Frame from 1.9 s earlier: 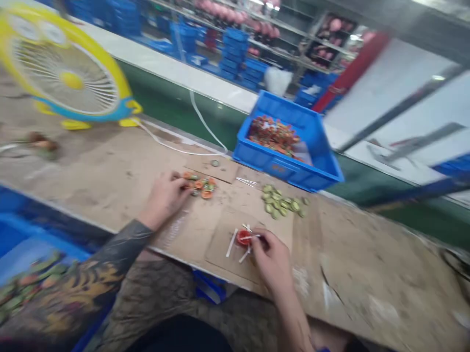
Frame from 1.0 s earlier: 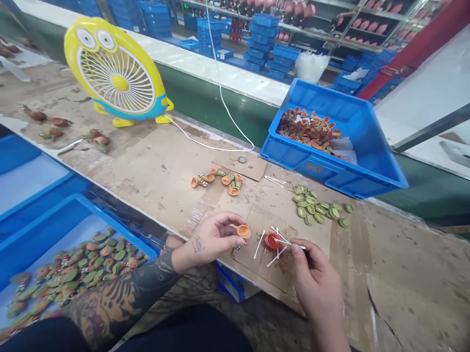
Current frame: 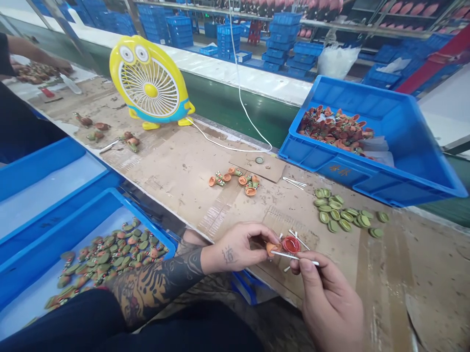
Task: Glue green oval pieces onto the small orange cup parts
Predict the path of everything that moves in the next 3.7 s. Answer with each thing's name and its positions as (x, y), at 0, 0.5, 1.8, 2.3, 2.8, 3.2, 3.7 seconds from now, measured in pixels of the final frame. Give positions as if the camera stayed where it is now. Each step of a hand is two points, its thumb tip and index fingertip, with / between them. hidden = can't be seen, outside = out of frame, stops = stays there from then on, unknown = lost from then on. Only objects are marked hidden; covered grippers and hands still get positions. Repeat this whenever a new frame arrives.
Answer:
white cotton swab: (294, 257) (303, 261) (299, 259) (305, 250) (320, 259) (300, 261) (301, 262)
left hand: (275, 257)/(280, 249) (279, 266)/(283, 250) (276, 264)/(282, 243) (275, 260)/(269, 238) (280, 265)/(275, 240) (282, 272)/(279, 245) (281, 256)/(277, 253)
right hand: (303, 259)/(295, 260) (308, 262)/(302, 259) (304, 260)/(297, 258) (309, 250)/(305, 249) (323, 259)/(317, 258) (306, 259)/(299, 260) (308, 262)/(301, 261)

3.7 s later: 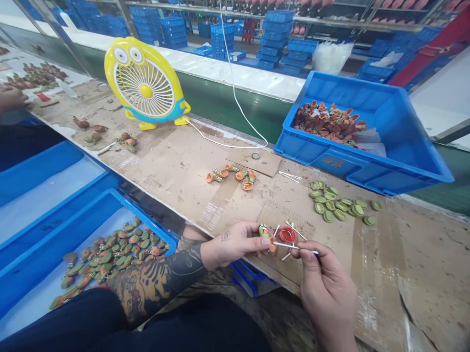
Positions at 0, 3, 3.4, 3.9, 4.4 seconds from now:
white cotton swab: (295, 247) (298, 235) stops
orange cup toy part: (267, 237) hidden (258, 231) (258, 233) (259, 242)
green oval piece: hidden hidden hidden (345, 253) (348, 267)
right hand: (302, 248)/(296, 248) (357, 204)/(340, 196) (353, 210)/(357, 209) (342, 254)/(338, 247) (346, 266)/(345, 264)

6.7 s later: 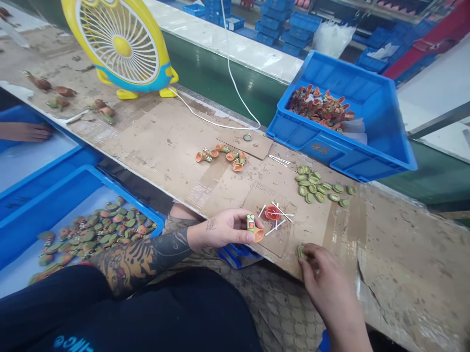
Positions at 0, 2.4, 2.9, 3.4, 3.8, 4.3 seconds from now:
green oval piece: hidden hidden hidden (308, 199) (311, 200) (314, 211)
left hand: (260, 242)/(261, 230) (42, 261)/(51, 251) (109, 206)/(107, 204) (215, 171)/(218, 171) (216, 172)/(220, 174) (232, 174)/(237, 168)

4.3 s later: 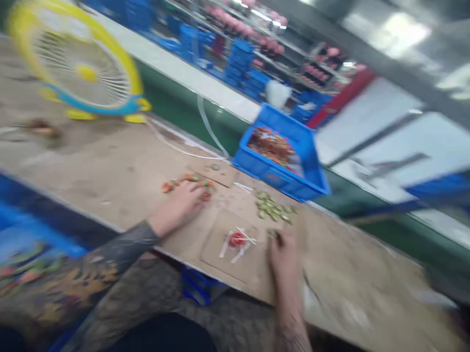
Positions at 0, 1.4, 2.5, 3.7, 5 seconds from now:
white cotton swab: (246, 240) (242, 239) (257, 244) (252, 244) (253, 241)
orange cup toy part: (205, 196) (210, 236) (219, 243) (220, 243) (219, 238)
green oval piece: (274, 234) (262, 232) stops
left hand: (204, 205)/(208, 199) (219, 240)/(220, 227) (226, 256)/(225, 240) (226, 254)/(229, 240) (222, 243)/(224, 231)
right hand: (271, 235)/(273, 234) (252, 241)/(251, 238) (260, 245)/(259, 246) (257, 242)/(255, 243) (257, 241)/(255, 241)

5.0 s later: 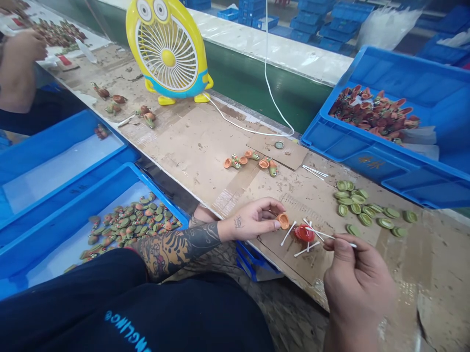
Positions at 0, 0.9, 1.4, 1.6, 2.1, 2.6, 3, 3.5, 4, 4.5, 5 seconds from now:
white cotton swab: (330, 237) (310, 233) (313, 231) (325, 235) (328, 237) (307, 227) (321, 233) (319, 237) stops
green oval piece: (352, 230) (352, 230) (352, 230) (352, 230) (352, 230) (352, 230) (352, 230) (356, 229) (379, 263) (382, 279) (359, 276)
left hand: (286, 227)/(286, 214) (287, 234)/(286, 218) (288, 237)/(288, 220) (289, 229)/(286, 215) (287, 226)/(285, 215) (288, 225)/(282, 221) (289, 219)/(280, 223) (289, 220)/(279, 220) (290, 222)/(280, 220) (290, 228)/(282, 219) (290, 232)/(282, 221)
right hand: (338, 238)/(330, 237) (317, 233)/(310, 233) (320, 233)/(313, 232) (329, 235)/(324, 234) (333, 235)/(327, 234) (314, 227)/(307, 227) (328, 235)/(322, 234) (349, 228)/(352, 223) (369, 268)/(384, 266) (381, 284)/(379, 271) (354, 274)/(356, 268)

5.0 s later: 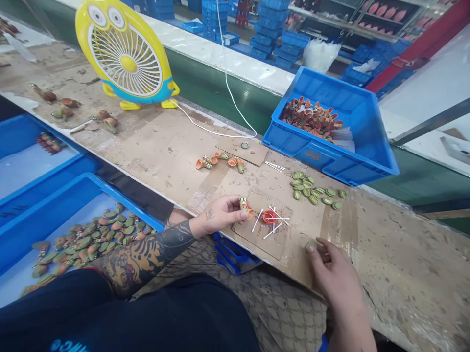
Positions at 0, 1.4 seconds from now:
orange cup toy part: (247, 208) (266, 246)
green oval piece: (312, 245) (276, 248)
left hand: (253, 215)/(249, 210) (275, 272)/(275, 243)
right hand: (309, 245)/(312, 241) (278, 251)/(276, 243)

